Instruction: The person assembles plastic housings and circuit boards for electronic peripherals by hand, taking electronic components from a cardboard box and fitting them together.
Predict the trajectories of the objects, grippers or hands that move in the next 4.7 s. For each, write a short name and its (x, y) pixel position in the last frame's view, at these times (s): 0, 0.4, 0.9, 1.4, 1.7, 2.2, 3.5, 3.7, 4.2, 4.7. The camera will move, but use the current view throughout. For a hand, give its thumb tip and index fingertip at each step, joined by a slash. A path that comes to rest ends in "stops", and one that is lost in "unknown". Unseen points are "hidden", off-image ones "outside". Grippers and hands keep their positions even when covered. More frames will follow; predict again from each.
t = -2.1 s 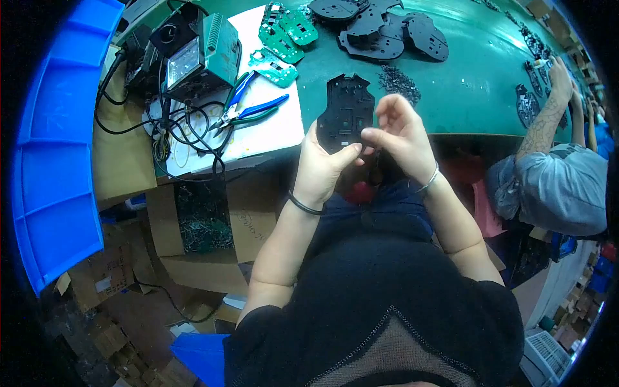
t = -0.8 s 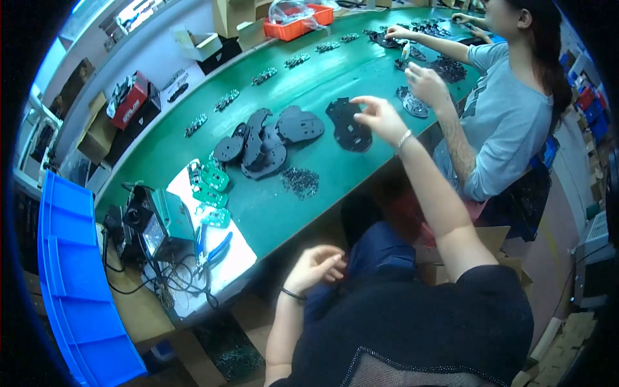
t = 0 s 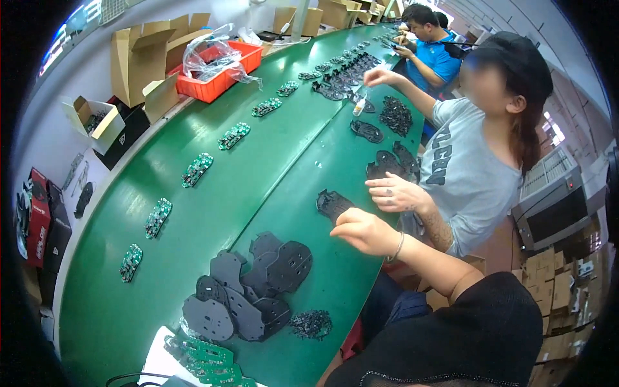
black plastic mouse base: (208, 317) (208, 317) (207, 323) (203, 349) outside (287, 376) (294, 373) (297, 373) (299, 374) (301, 377)
left hand: (355, 284)/(351, 277) (338, 310)/(331, 300) (344, 373)/(335, 359) outside/(275, 384) outside/(268, 375) (303, 377)/(286, 367) (314, 372)/(294, 363) (317, 371)/(297, 362) stops
right hand: (342, 236)/(334, 230) (336, 286)/(329, 289) (223, 324)/(192, 308) (227, 338)/(220, 332) (311, 354)/(305, 351) (289, 305)/(291, 301) (312, 356)/(311, 357) (312, 356)/(311, 356) (315, 357)/(314, 356) (316, 361)/(316, 359)

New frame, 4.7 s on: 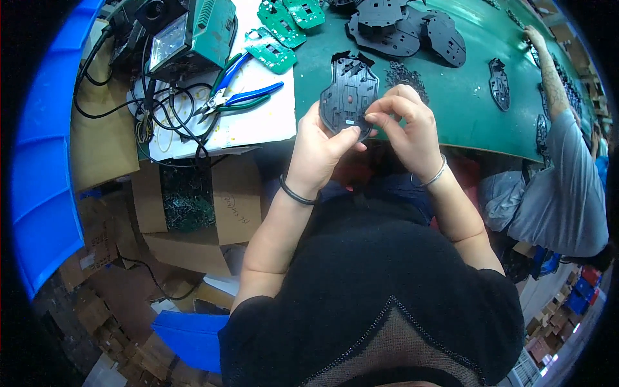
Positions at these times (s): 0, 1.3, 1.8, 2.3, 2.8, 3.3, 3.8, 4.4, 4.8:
black plastic mouse base: (349, 97) (354, 96) (460, 90) (480, 100) stops
black plastic mouse base: (445, 40) (445, 40) (445, 40) (442, 38) (350, 80) (338, 84) (349, 83) (349, 88) (349, 90)
left hand: (358, 127)/(355, 101) (363, 129)/(353, 103) (423, 131)/(407, 90) (389, 107)/(391, 103) (322, 80)/(330, 75) (321, 91)/(321, 79) (345, 109)/(337, 79) (350, 116)/(343, 85) (355, 120)/(343, 85)
right hand: (372, 116)/(376, 114) (366, 121)/(373, 87) (472, 84)/(476, 70) (437, 61)/(441, 21) (411, 67)/(411, 55) (403, 64)/(408, 62) (398, 89)/(396, 82) (395, 93)/(392, 90) (375, 114)/(375, 111)

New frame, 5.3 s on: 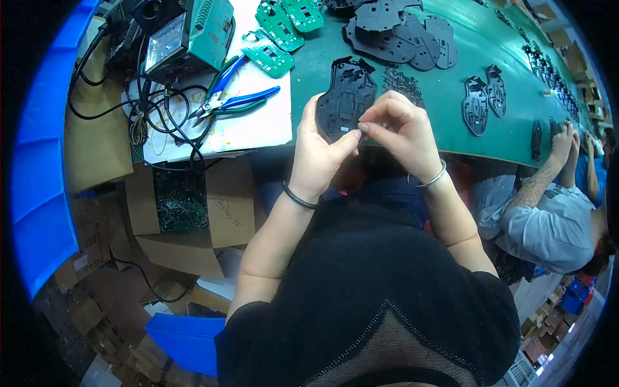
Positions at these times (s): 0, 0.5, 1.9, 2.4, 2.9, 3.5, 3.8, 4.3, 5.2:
black plastic mouse base: (496, 91) (496, 91) (496, 91) (487, 91) (498, 106) stops
black plastic mouse base: (345, 102) (350, 100) (518, 96) (518, 118) stops
black plastic mouse base: (377, 15) (377, 15) (377, 15) (377, 15) (388, 18) (362, 51) (348, 65) (311, 95) (335, 94)
left hand: (360, 130)/(339, 95) (355, 135)/(343, 93) (360, 119)/(362, 113) (357, 117)/(359, 112) (383, 48)/(371, 12) (333, 48)/(338, 29) (275, 84)/(317, 41) (298, 103)/(313, 82) (342, 118)/(330, 80)
right hand: (366, 127)/(369, 122) (361, 119)/(371, 80) (527, 96)/(524, 85) (477, 72)/(484, 58) (425, 45)/(415, 27) (384, 46)/(379, 27) (364, 76)/(361, 63) (385, 88)/(386, 85) (369, 106)/(368, 104)

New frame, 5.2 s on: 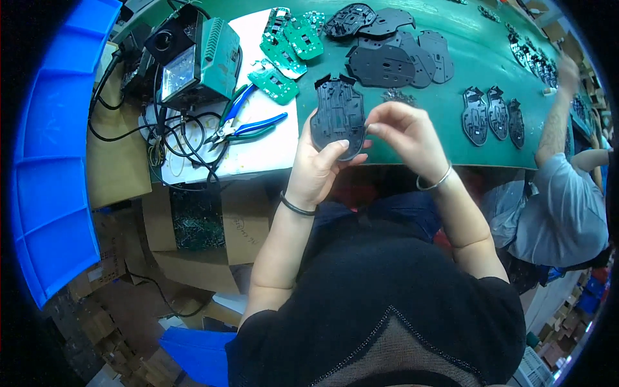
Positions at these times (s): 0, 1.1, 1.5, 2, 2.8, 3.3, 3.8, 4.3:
black plastic mouse base: (339, 118) (340, 124) (338, 123) (339, 123) (411, 116) (459, 117) stops
black plastic mouse base: (381, 67) (381, 67) (381, 67) (381, 67) (381, 67) (389, 67) (395, 97) (294, 119)
left hand: (347, 140)/(335, 104) (350, 148)/(338, 111) (354, 150)/(334, 111) (353, 154)/(340, 116) (391, 152)/(377, 117) (369, 85)/(377, 45) (380, 111)/(366, 88) (292, 123)/(303, 104)
right hand: (372, 127)/(371, 125) (365, 140)/(364, 138) (363, 141)/(363, 138) (359, 139)/(358, 104) (426, 110)/(426, 92) (463, 106)/(465, 91) (422, 107)/(421, 77) (337, 65)/(343, 58)

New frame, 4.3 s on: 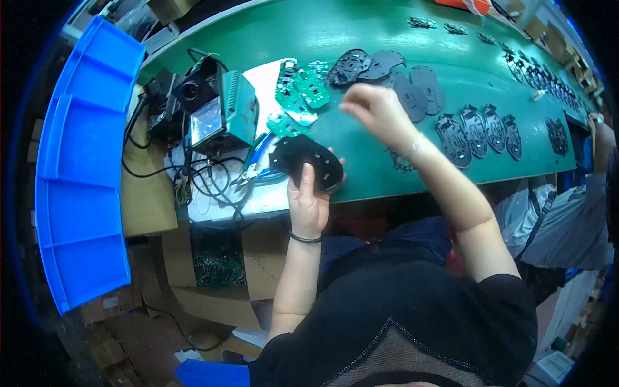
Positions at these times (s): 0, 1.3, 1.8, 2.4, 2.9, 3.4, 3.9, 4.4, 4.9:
black plastic mouse base: (308, 163) (345, 182) (346, 181) (332, 167) (330, 165) (340, 160) stops
green circuit board: (311, 89) (326, 40) (299, 37) (378, 22) stops
left hand: (306, 166)/(314, 149) (350, 188)/(350, 180) (350, 189)/(349, 178) (334, 173)/(335, 165) (321, 172)/(315, 153) (341, 175)/(329, 150) (351, 181)/(343, 155) (359, 186)/(347, 163) (358, 185)/(347, 158)
right hand: (340, 112)/(344, 104) (321, 42)/(325, 37) (286, 27)/(296, 21) (348, 50)/(343, 44) (389, 123)/(386, 121) (395, 116)/(393, 110) (366, 176)/(366, 172) (364, 175)/(367, 152) (359, 176)/(359, 144)

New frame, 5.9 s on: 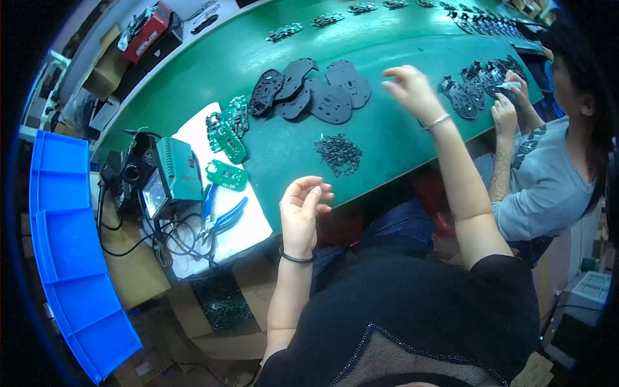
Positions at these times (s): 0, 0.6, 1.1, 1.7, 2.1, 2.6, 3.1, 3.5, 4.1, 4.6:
black plastic mouse base: (329, 102) (314, 130) (285, 187) (285, 184) (285, 183) (285, 186) (284, 188) (283, 187) (280, 191) (285, 189)
left hand: (318, 187)/(319, 178) (284, 162)/(302, 149) (262, 192)/(282, 174) (274, 197)/(271, 177) (296, 203)/(273, 176) (294, 207)/(274, 180) (294, 208)/(275, 180) (300, 208)/(273, 182) (297, 211)/(276, 186) (302, 211)/(280, 184)
right hand: (382, 88)/(385, 75) (313, 145)/(316, 139) (328, 133)/(325, 131) (322, 133)/(316, 132) (309, 189)/(309, 187) (304, 196)/(306, 192) (305, 197)/(306, 194) (302, 197)/(302, 188) (294, 197)/(293, 170) (298, 199)/(296, 167)

